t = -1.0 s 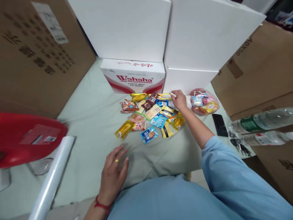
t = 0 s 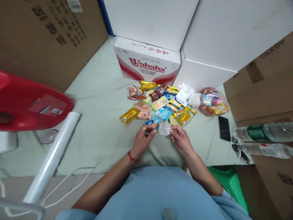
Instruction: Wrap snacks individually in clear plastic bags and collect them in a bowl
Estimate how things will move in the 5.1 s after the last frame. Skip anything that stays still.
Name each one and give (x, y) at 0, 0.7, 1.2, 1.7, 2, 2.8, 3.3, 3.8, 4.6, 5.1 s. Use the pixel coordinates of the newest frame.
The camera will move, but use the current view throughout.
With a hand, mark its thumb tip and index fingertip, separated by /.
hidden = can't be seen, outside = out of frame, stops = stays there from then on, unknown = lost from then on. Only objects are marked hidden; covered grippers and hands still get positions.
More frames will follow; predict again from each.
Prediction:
clear plastic bag: (165, 128) (161, 131) (163, 133) (162, 130) (163, 130) (159, 134) (160, 142) (161, 140) (165, 142) (157, 141)
left hand: (157, 131)/(155, 131) (159, 135)/(156, 135) (151, 135)/(153, 134) (160, 135)/(157, 136) (161, 137)/(159, 138) (157, 131)/(155, 135) (152, 127)/(150, 132) (155, 133)/(151, 131) (142, 125)/(140, 130) (142, 125)/(141, 130)
right hand: (169, 130)/(171, 130) (163, 139)/(165, 133) (173, 130)/(174, 128) (171, 127)/(171, 129) (163, 130)/(164, 132) (163, 135)/(164, 137) (175, 131)/(174, 133) (172, 131)/(172, 133) (185, 130)/(184, 130) (164, 153)/(170, 138)

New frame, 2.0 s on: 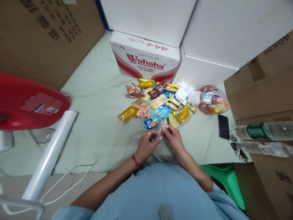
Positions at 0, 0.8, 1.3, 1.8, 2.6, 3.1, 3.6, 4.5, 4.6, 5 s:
clear plastic bag: (162, 128) (158, 133) (159, 141) (160, 139) (163, 141) (156, 140) (153, 139) (155, 138) (157, 140) (162, 136)
left hand: (159, 136)/(158, 137) (156, 130)/(154, 133) (150, 126)/(148, 131) (153, 132)/(149, 130) (140, 124)/(139, 128) (140, 124)/(140, 128) (139, 122)/(139, 127) (145, 129)/(143, 134) (142, 129)/(139, 134) (145, 131)/(139, 133)
right hand: (162, 129)/(163, 131) (162, 134)/(163, 136) (173, 130)/(173, 131) (171, 130)/(171, 132) (184, 129)/(183, 129) (163, 152)/(168, 137) (163, 147)/(160, 143) (170, 134)/(169, 133) (175, 132)/(174, 131) (183, 125)/(183, 121)

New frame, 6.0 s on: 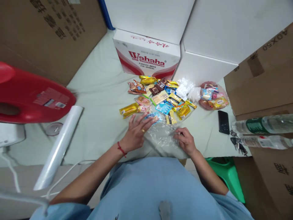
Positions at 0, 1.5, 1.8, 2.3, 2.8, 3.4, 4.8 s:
clear plastic bag: (163, 133) (161, 141) (158, 141) (158, 141) (158, 141) (158, 143) (157, 139)
golden yellow snack packet: (184, 111) (184, 111) (184, 111) (181, 111) (172, 127) (151, 133) (151, 133)
left hand: (142, 134)/(153, 122) (150, 131)/(152, 121) (149, 130)/(150, 119) (147, 130)/(148, 118) (147, 129)/(148, 119) (146, 128)/(148, 117) (145, 127)/(147, 116)
right hand: (179, 137)/(172, 139) (158, 163)/(152, 163) (171, 140)/(167, 132) (187, 116)/(182, 108) (175, 132)/(172, 120) (161, 110)/(157, 103) (177, 105)/(173, 102)

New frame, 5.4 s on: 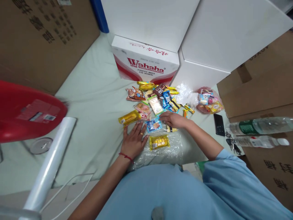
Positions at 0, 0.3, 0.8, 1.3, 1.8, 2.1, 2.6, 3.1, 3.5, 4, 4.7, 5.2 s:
clear plastic bag: (160, 149) (160, 149) (160, 148) (159, 147) (159, 147) (158, 148) (156, 146) (152, 145) (154, 144) (153, 144) (154, 144) (153, 147)
light blue snack packet: (168, 110) (168, 109) (168, 108) (168, 108) (168, 108) (168, 108) (168, 108) (168, 108) (168, 109) (167, 108) (165, 126) (151, 141)
blue biscuit packet: (154, 125) (154, 125) (154, 125) (161, 114) (170, 96) stops
green-edged cracker packet: (156, 105) (156, 105) (156, 105) (156, 105) (156, 105) (160, 94) (161, 99) stops
left hand: (147, 135)/(148, 124) (147, 136)/(147, 124) (147, 136)/(148, 125) (147, 136)/(148, 125) (147, 136)/(148, 125) (146, 135)/(148, 124) (138, 136)/(141, 125) (137, 129)/(139, 121) (134, 140)/(137, 133) (136, 140)/(138, 130) stops
right hand: (165, 118)/(160, 119) (162, 113)/(160, 113) (160, 120)/(162, 121) (162, 110)/(166, 109) (151, 114)/(146, 110) (154, 107)/(150, 104) (155, 112)/(150, 106) (175, 113)/(172, 113) (169, 114)/(167, 110) (172, 111)/(171, 111) (173, 127)/(170, 125) (155, 147)/(151, 141)

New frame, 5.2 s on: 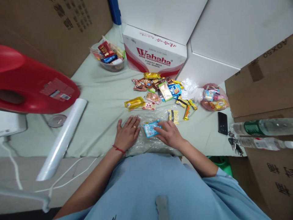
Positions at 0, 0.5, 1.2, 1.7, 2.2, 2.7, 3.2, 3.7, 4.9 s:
clear plastic bag: (153, 136) (152, 135) (152, 135) (153, 134) (153, 122) (151, 119) (153, 117) (155, 120) (155, 124)
left hand: (139, 128)/(142, 118) (139, 128)/(142, 118) (136, 129)/(139, 119) (134, 149)/(138, 143) (135, 123)/(134, 128) (129, 116)/(125, 123) (150, 129)/(155, 124) (151, 130)/(155, 126) (147, 127)/(144, 126)
right hand: (156, 135)/(153, 129) (152, 135)/(150, 123) (152, 136)/(150, 123) (170, 146)/(167, 145) (170, 122)/(168, 123) (152, 129)/(147, 126) (153, 127)/(149, 124) (159, 111)/(157, 108) (154, 133)/(148, 130)

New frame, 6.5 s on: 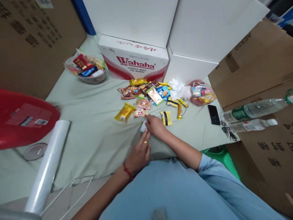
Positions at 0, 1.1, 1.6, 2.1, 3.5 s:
clear plastic bag: (145, 126) (190, 115) (202, 88) (208, 88) (208, 88)
golden yellow snack packet: hidden (190, 115) (202, 88) (208, 88) (208, 88)
clear plastic bag: hidden hidden hidden (177, 86) (160, 122)
left hand: (146, 145)/(151, 134) (159, 141)/(166, 133) unknown
right hand: (146, 123)/(147, 122) (197, 115)/(195, 112) (208, 86)/(205, 84) (186, 93)/(181, 92) (178, 118)/(178, 118)

